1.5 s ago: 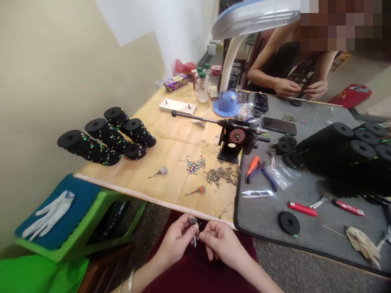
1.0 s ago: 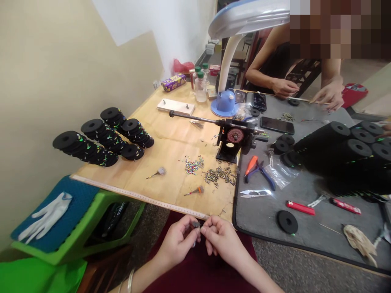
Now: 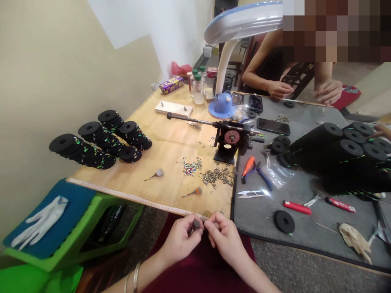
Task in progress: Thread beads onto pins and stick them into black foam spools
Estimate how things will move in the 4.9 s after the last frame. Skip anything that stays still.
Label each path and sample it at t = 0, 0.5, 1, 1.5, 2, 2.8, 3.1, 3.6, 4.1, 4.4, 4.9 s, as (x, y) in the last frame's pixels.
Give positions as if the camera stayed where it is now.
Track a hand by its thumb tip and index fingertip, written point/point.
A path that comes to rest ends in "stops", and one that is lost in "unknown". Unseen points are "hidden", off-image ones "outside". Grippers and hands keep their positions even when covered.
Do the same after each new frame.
white-stemmed pin tool with dark grey head: (196, 226) (189, 220) (176, 215) (184, 214) (178, 215) (174, 181) stops
yellow-stemmed pin tool with light grey head: (157, 174) (157, 174) (157, 174) (157, 174) (157, 174) (158, 173) (157, 178) (190, 221) (192, 223) (185, 227) (188, 230)
left hand: (202, 230)/(201, 232) (197, 222)/(196, 224) (187, 214)/(187, 216) (201, 210)/(200, 216) (191, 210)/(192, 219) (155, 177)/(158, 168) (159, 182)/(158, 177) (195, 229)/(198, 223) (199, 231)/(200, 227) (197, 230)/(196, 232) (202, 235)/(197, 236)
right hand: (205, 219)/(211, 230) (206, 230)/(207, 237) (209, 213)/(213, 220) (202, 218)/(207, 227) (191, 215)/(189, 199) (206, 199)/(208, 205) (206, 200)/(205, 207) (198, 217)/(198, 224) (197, 219)/(199, 224) (197, 221)/(199, 226) (194, 225)/(197, 230)

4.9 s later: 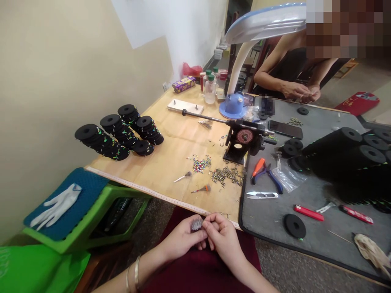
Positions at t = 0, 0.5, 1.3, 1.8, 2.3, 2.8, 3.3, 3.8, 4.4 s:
yellow-stemmed pin tool with light grey head: (197, 225) (199, 224) (187, 222) (188, 228) (190, 232) (192, 233) (193, 233) (193, 235) (195, 236)
left hand: (212, 231)/(206, 232) (214, 230)/(211, 230) (198, 222)/(195, 229) (195, 226)/(194, 230) (193, 228)/(195, 231) (193, 229)/(196, 232) (194, 230)/(197, 233) (195, 231)/(198, 235) (197, 232)/(200, 234)
right hand: (204, 220)/(205, 226) (206, 218)/(208, 225) (205, 224)/(210, 231) (206, 227)/(209, 233) (206, 228)/(209, 234) (206, 227)/(210, 233) (205, 228)/(209, 234) (205, 220)/(209, 230) (202, 223)/(204, 230)

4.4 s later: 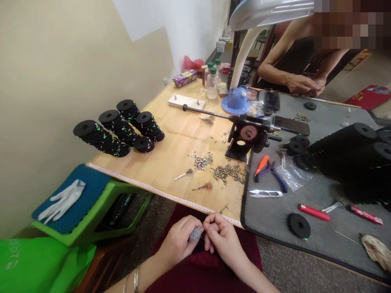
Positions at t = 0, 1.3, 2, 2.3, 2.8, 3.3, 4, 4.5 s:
yellow-stemmed pin tool with light grey head: (196, 234) (188, 223) (176, 198) (181, 194) (186, 189) (172, 171) stops
thin line with beads and metal swivel: (224, 208) (226, 210) (223, 204) (222, 202) (207, 208) (219, 204) (229, 205) hidden
left hand: (198, 231)/(202, 233) (201, 224)/(198, 230) (187, 204)/(187, 206) (198, 196)/(192, 199) (201, 192)/(199, 194) (172, 173)/(172, 165) (233, 199)/(227, 204) (237, 208)/(229, 214)
right hand: (203, 222)/(205, 228) (206, 228)/(203, 232) (226, 205)/(225, 209) (232, 201)/(226, 196) (204, 199)/(202, 198) (221, 194)/(220, 197) (228, 202)/(223, 208) (272, 199)/(265, 198)

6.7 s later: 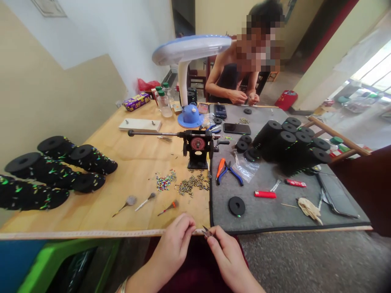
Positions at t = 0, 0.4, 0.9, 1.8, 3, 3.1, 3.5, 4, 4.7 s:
silver thread snips: (208, 233) (208, 234) (253, 206) (265, 207) stops
thin line with beads and metal swivel: (199, 230) (202, 232) (190, 229) (168, 223) (153, 229) (153, 230) hidden hidden (175, 228)
left hand: (194, 228)/(196, 233) (196, 233)/(201, 238) (188, 224)/(189, 232) (163, 223)/(165, 229) (144, 256)/(152, 241) (146, 254)/(153, 238) (139, 258)/(153, 234) (143, 254)/(155, 233) (169, 228)/(168, 240)
right hand: (209, 237)/(206, 242) (210, 237)/(207, 245) (251, 211)/(254, 209) (162, 229)/(162, 224) (159, 229)/(160, 234) (160, 230)/(160, 234) (168, 230)/(169, 235) (182, 229)/(182, 235) (179, 227)/(176, 227)

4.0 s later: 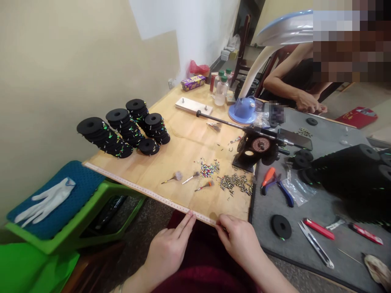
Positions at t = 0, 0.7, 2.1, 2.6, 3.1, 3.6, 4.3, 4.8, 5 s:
thin line with beads and metal swivel: hidden (225, 226) (256, 234) (248, 226) (249, 225) (240, 213) (252, 226) stops
left hand: (184, 231)/(196, 217) (222, 224)/(217, 234) (255, 233)/(241, 239) (249, 225)/(241, 234) (253, 226)/(242, 235) (248, 218)/(239, 226) (256, 224)/(245, 231) (255, 221)/(243, 228) (254, 219)/(245, 228)
right hand: (220, 225)/(219, 231) (228, 225)/(221, 222) (256, 239)/(250, 223) (247, 230)/(244, 234) (246, 226)/(243, 235) (247, 222)/(244, 225) (253, 229)/(248, 230) (254, 228)/(250, 234) (251, 227)/(247, 232)

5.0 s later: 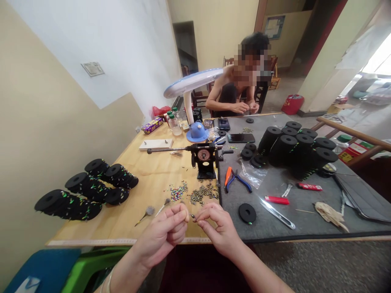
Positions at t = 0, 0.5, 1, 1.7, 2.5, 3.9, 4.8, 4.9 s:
left hand: (185, 210)/(184, 222) (186, 209)/(184, 220) (190, 209)/(187, 220) (190, 211)/(186, 222) (188, 212)/(185, 222) (198, 214)/(191, 224) stops
right hand: (200, 221)/(198, 227) (204, 220)/(199, 219) (200, 218)/(198, 222) (199, 220)/(196, 214) (201, 222)/(200, 226) (199, 220)/(198, 224) (197, 222)/(196, 222) (195, 220)/(198, 227)

